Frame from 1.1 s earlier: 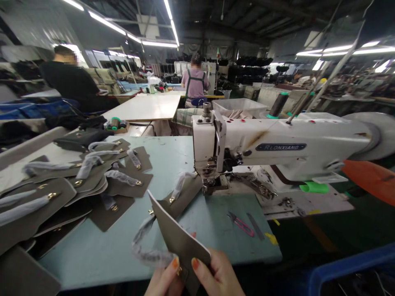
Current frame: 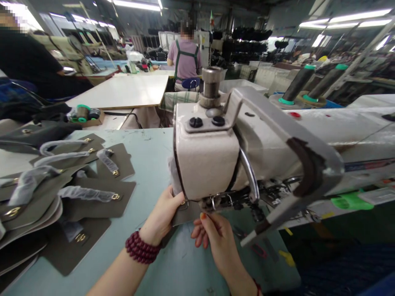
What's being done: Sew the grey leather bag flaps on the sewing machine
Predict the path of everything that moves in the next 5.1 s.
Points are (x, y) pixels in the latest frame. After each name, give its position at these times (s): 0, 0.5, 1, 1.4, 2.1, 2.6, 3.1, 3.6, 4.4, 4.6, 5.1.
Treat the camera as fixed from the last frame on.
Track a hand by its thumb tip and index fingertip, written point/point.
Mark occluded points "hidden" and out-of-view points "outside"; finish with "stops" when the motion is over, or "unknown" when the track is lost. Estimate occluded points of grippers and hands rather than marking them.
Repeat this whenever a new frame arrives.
grey leather flap with wrapped handle: (170, 234) (170, 234) (170, 234) (170, 234) (170, 234) (170, 234) (170, 234) (170, 234) (120, 182) (122, 188) (145, 157)
grey leather flap with wrapped handle: (184, 209) (185, 195) (179, 196) (184, 204) (180, 180) (170, 189) (167, 199) (163, 217) stops
pink thread snips: (258, 249) (258, 249) (258, 249) (258, 249) (258, 249) (258, 249) (250, 243) (240, 235) (188, 214) (185, 207) (219, 223)
left hand: (195, 190)/(195, 183) (199, 208)/(200, 214) (200, 206)/(199, 212) (199, 202)/(196, 208) (196, 204)/(193, 209) (198, 208)/(199, 219) unknown
right hand: (203, 213)/(195, 224) (202, 212)/(197, 227) (203, 211)/(198, 226) (203, 208)/(193, 224) (201, 223)/(191, 232) (208, 228)/(199, 237) (226, 231)/(220, 235) (244, 243)/(242, 232) (194, 217)/(193, 213) (188, 209)/(187, 209) unknown

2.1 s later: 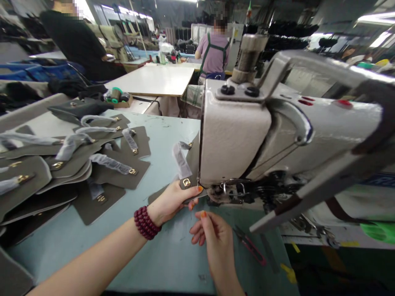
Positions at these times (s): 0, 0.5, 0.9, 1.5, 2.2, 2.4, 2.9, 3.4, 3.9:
grey leather flap with wrapped handle: (157, 197) (157, 197) (157, 197) (157, 197) (129, 157) (131, 164) (159, 138) hidden hidden
grey leather flap with wrapped handle: (191, 169) (180, 174) (176, 182) (170, 197) (170, 197) (170, 197) (170, 197) (179, 196) (162, 206)
pink thread snips: (250, 246) (250, 246) (246, 241) (241, 235) (194, 199) (192, 192) (222, 216) (249, 239) (249, 239)
left hand: (202, 193)/(198, 197) (204, 197)/(203, 207) unknown
right hand: (204, 212)/(194, 218) (210, 219)/(200, 224) (228, 226)/(221, 228) (244, 244)/(243, 233) (199, 205)/(198, 200) (194, 196)/(193, 196) unknown

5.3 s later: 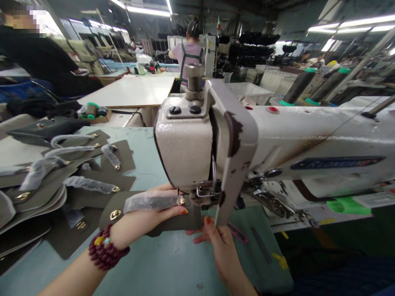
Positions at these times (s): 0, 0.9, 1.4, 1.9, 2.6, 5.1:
grey leather flap with wrapped handle: (152, 213) (151, 209) (148, 210) (150, 205) (158, 211) (148, 232)
right hand: (206, 217)/(193, 223) (198, 215)/(190, 228) (199, 210)/(192, 230) (198, 201)/(195, 228) (197, 205)/(196, 221) (187, 204)/(178, 209)

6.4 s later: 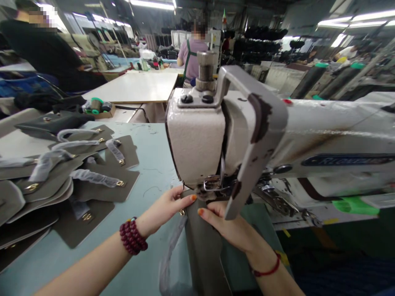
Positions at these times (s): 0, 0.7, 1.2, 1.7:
grey leather flap with wrapped handle: (204, 251) (197, 248) (196, 241) (192, 236)
left hand: (195, 197)/(199, 193) (198, 228)/(197, 210) (199, 212)/(199, 195) (198, 197)/(204, 183)
right hand: (200, 210)/(209, 229) (206, 241)/(200, 256) (205, 226)/(203, 244) (204, 211)/(204, 230)

